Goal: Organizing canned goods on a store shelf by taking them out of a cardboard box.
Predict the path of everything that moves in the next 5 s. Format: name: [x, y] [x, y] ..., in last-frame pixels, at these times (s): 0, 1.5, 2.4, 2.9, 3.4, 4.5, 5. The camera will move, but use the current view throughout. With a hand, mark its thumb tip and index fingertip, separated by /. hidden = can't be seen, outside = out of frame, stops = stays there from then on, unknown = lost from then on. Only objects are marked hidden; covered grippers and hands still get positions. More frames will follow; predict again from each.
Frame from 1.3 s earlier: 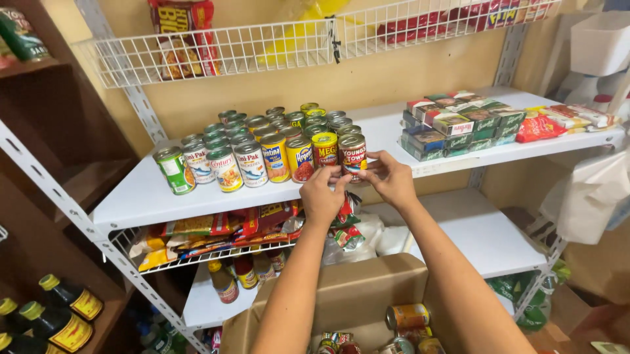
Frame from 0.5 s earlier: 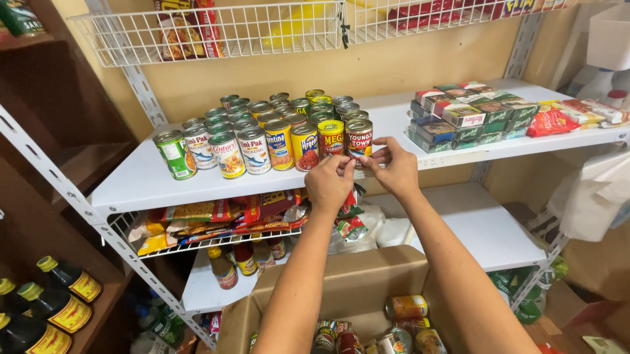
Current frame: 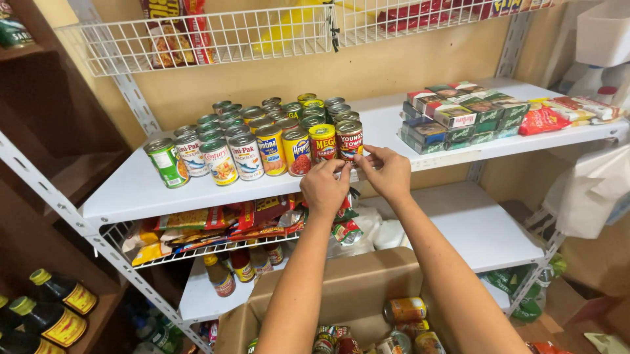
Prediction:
red Young's Town sardine can: [349, 142] [338, 123] stops
red Young's Town sardine can: hidden outside outside [364, 353] [356, 342] [348, 336] [341, 327]
left hand: [349, 163]/[343, 164] [358, 346]/[356, 339] outside/[351, 337] outside/[347, 340] outside/[363, 350] outside/[357, 346] outside/[344, 330]
right hand: [356, 157]/[365, 145] [364, 291]/[366, 290] outside/[373, 350] outside/[374, 345] [371, 353]/[364, 347] [371, 352]/[362, 337] [363, 344]/[358, 323]

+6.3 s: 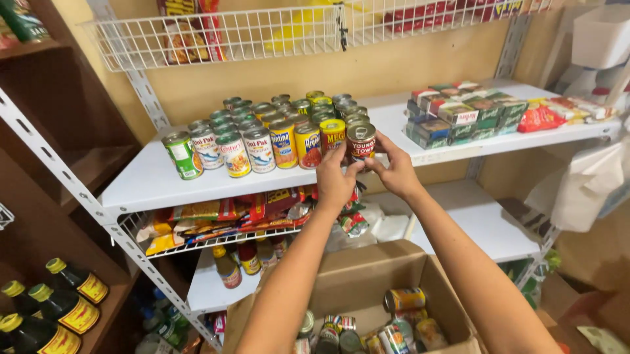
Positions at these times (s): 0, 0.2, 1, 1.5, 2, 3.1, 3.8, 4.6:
yellow Argentina meat can: [405, 300] [405, 300] [405, 300] [405, 300] [405, 300] hidden hidden [383, 314]
left hand: [362, 163]/[347, 137] [362, 161]/[348, 149] [352, 157]/[346, 156] [355, 157]/[350, 155] [352, 156]/[350, 155] [364, 347]/[364, 340] outside [370, 352]/[368, 343]
right hand: [365, 161]/[371, 129] [368, 161]/[377, 133] [360, 155]/[372, 136] [362, 153]/[372, 142] [358, 154]/[367, 141] [386, 276]/[383, 266] [419, 318]/[426, 304] [380, 339]/[402, 302]

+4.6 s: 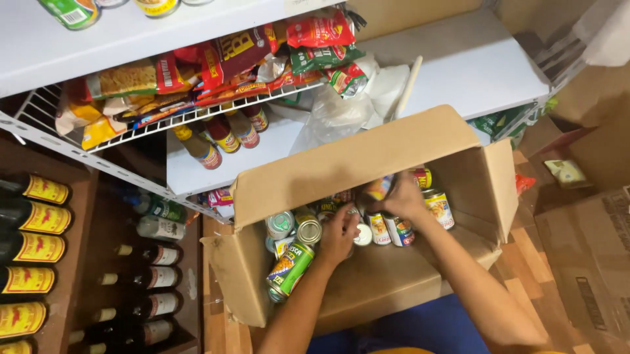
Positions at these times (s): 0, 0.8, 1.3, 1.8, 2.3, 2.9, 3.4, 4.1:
yellow Argentina meat can: [380, 189] [364, 208] [354, 190] [335, 165] [290, 83] outside outside outside
left hand: [360, 217]/[358, 207] [359, 215]/[365, 205] [357, 201]/[364, 195] [346, 165]/[346, 168] [312, 99]/[284, 71] [212, 9]/outside [196, 1]/[184, 4] [197, 5]/outside
right hand: [371, 204]/[396, 164] [365, 236]/[362, 176] [356, 210]/[354, 167] [340, 186]/[335, 153] [300, 106]/[298, 41] [231, 8]/outside outside [211, 6]/outside

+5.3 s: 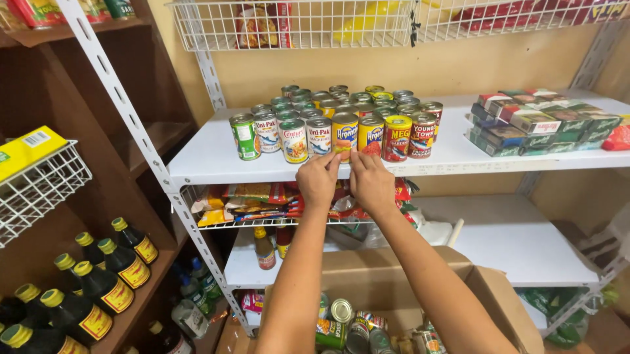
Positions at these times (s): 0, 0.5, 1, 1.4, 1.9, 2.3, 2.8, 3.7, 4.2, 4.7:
yellow Argentina meat can: [345, 136] [345, 136] [343, 132] [341, 132] [341, 133] [351, 147] stops
left hand: [339, 157]/[333, 154] [339, 167]/[332, 142] [336, 165]/[335, 156] [336, 170]/[336, 158] [335, 161]/[331, 150] [355, 218]/[351, 192] outside outside outside outside
right hand: [355, 170]/[354, 152] [351, 177]/[348, 149] [347, 172]/[341, 145] [347, 175]/[345, 150] [345, 172]/[348, 146] [363, 220]/[356, 199] [423, 305]/[419, 300] [408, 323]/[406, 313] [391, 345]/[395, 322] [391, 345]/[397, 316]

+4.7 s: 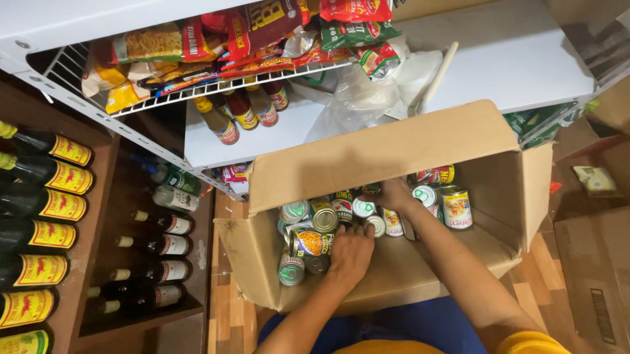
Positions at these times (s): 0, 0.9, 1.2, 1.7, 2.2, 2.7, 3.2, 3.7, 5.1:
green Young's Town sardine can: [371, 189] [370, 210] [365, 196] [343, 178] [287, 120] outside outside outside outside
left hand: [365, 238]/[366, 232] [380, 232]/[346, 193] [377, 222]/[344, 181] [355, 199]/[328, 158] [306, 154]/[281, 112] [121, 19]/outside [99, 12]/outside [94, 4]/outside [77, 1]/outside
right hand: [361, 200]/[366, 172] [379, 214]/[370, 184] [374, 205]/[367, 172] [351, 187]/[343, 158] [287, 142]/[297, 78] outside outside outside [127, 9]/outside

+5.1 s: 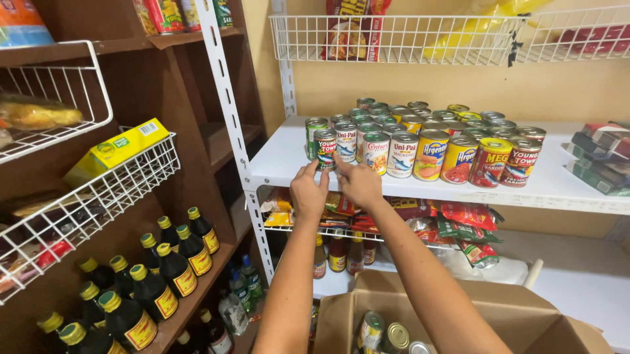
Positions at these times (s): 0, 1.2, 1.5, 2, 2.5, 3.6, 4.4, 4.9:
green and white can: hidden hidden hidden hidden hidden outside [439, 326] [379, 226]
left hand: [326, 170]/[317, 159] [348, 216]/[340, 189] [431, 330]/[427, 314] outside outside outside [431, 318]/[426, 322] [382, 242]/[383, 231]
right hand: [339, 177]/[334, 155] [350, 226]/[343, 211] [431, 319]/[430, 327] outside/[469, 349] outside outside/[468, 351] [436, 328]/[431, 309] [386, 252]/[382, 225]

